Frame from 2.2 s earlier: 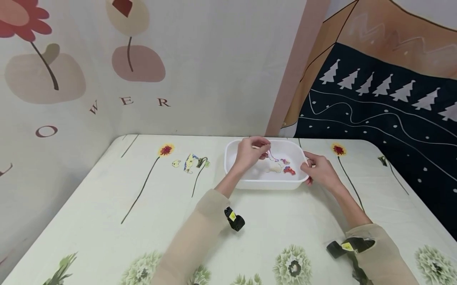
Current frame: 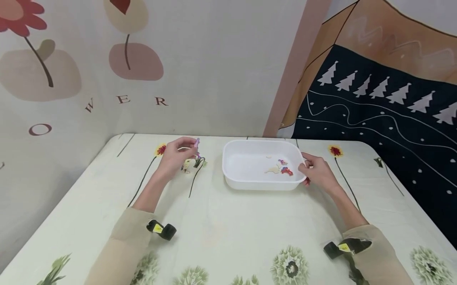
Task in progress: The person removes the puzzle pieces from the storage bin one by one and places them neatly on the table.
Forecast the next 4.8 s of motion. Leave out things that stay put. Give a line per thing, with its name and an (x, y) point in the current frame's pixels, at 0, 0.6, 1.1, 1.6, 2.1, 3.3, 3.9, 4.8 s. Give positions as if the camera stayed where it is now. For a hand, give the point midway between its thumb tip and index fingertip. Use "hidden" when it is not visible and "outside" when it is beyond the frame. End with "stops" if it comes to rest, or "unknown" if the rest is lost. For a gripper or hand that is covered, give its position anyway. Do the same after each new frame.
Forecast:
purple curved puzzle piece: (197, 147) (173, 151) (163, 159) (162, 162) (162, 163) hidden (161, 163) (161, 163)
left hand: (191, 146) (165, 150) (155, 156) (153, 161) (151, 162) (171, 150) (198, 147) (245, 153)

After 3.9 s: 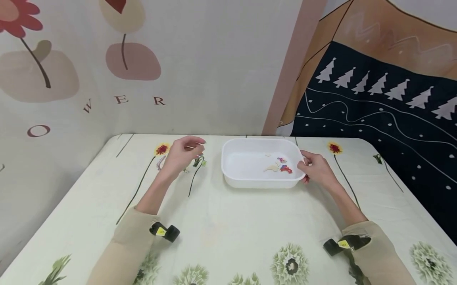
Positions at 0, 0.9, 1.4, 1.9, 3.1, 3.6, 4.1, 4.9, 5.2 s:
pale yellow puzzle piece: (273, 168) (273, 168) (273, 168) (273, 168) (275, 168) (279, 164) (274, 160) (249, 147) (235, 146)
left hand: (197, 146) (244, 151) (259, 154) (268, 156) (269, 170) (274, 164) (269, 156) (242, 142) (228, 142)

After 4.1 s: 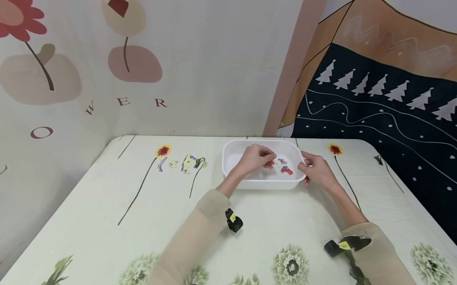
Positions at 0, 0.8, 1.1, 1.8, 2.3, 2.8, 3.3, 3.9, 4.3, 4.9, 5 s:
pale yellow puzzle piece: (275, 162) (249, 148) (235, 148) (204, 149) (176, 154) (159, 159) (152, 165) stops
left hand: (269, 157) (243, 144) (229, 143) (197, 145) (168, 149) (149, 156) (141, 163) (138, 163) (143, 156) (171, 148) (178, 148)

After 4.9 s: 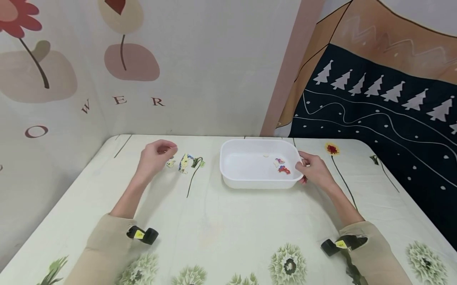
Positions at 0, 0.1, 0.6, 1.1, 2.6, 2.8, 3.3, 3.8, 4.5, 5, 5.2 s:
left hand: (168, 148) (175, 148) (211, 151) (239, 152) (263, 154) (260, 155) (260, 160) (260, 164) (265, 160) (260, 155) (258, 154)

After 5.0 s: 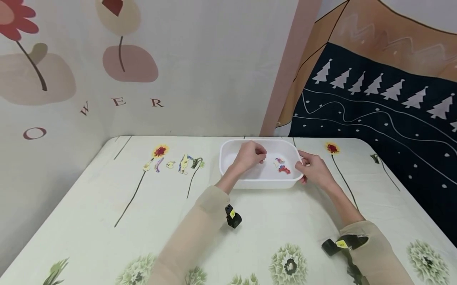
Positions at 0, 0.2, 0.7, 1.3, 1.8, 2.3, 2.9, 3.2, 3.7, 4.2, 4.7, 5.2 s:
tiny beige puzzle piece: (264, 158) (262, 154) (253, 151) (232, 148) (209, 147) (178, 152) (145, 161) (138, 164) stops
left hand: (260, 155) (257, 154) (248, 151) (226, 148) (203, 147) (171, 152) (139, 158) (129, 163) (128, 165) (124, 161) (140, 151) (172, 147)

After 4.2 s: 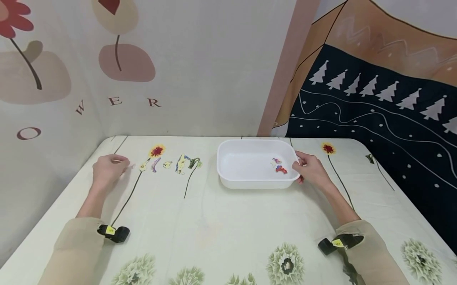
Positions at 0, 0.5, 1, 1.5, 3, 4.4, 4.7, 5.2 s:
left hand: (120, 161) (137, 151) (169, 147) (202, 151) (267, 160) (275, 175) (275, 173) (274, 162)

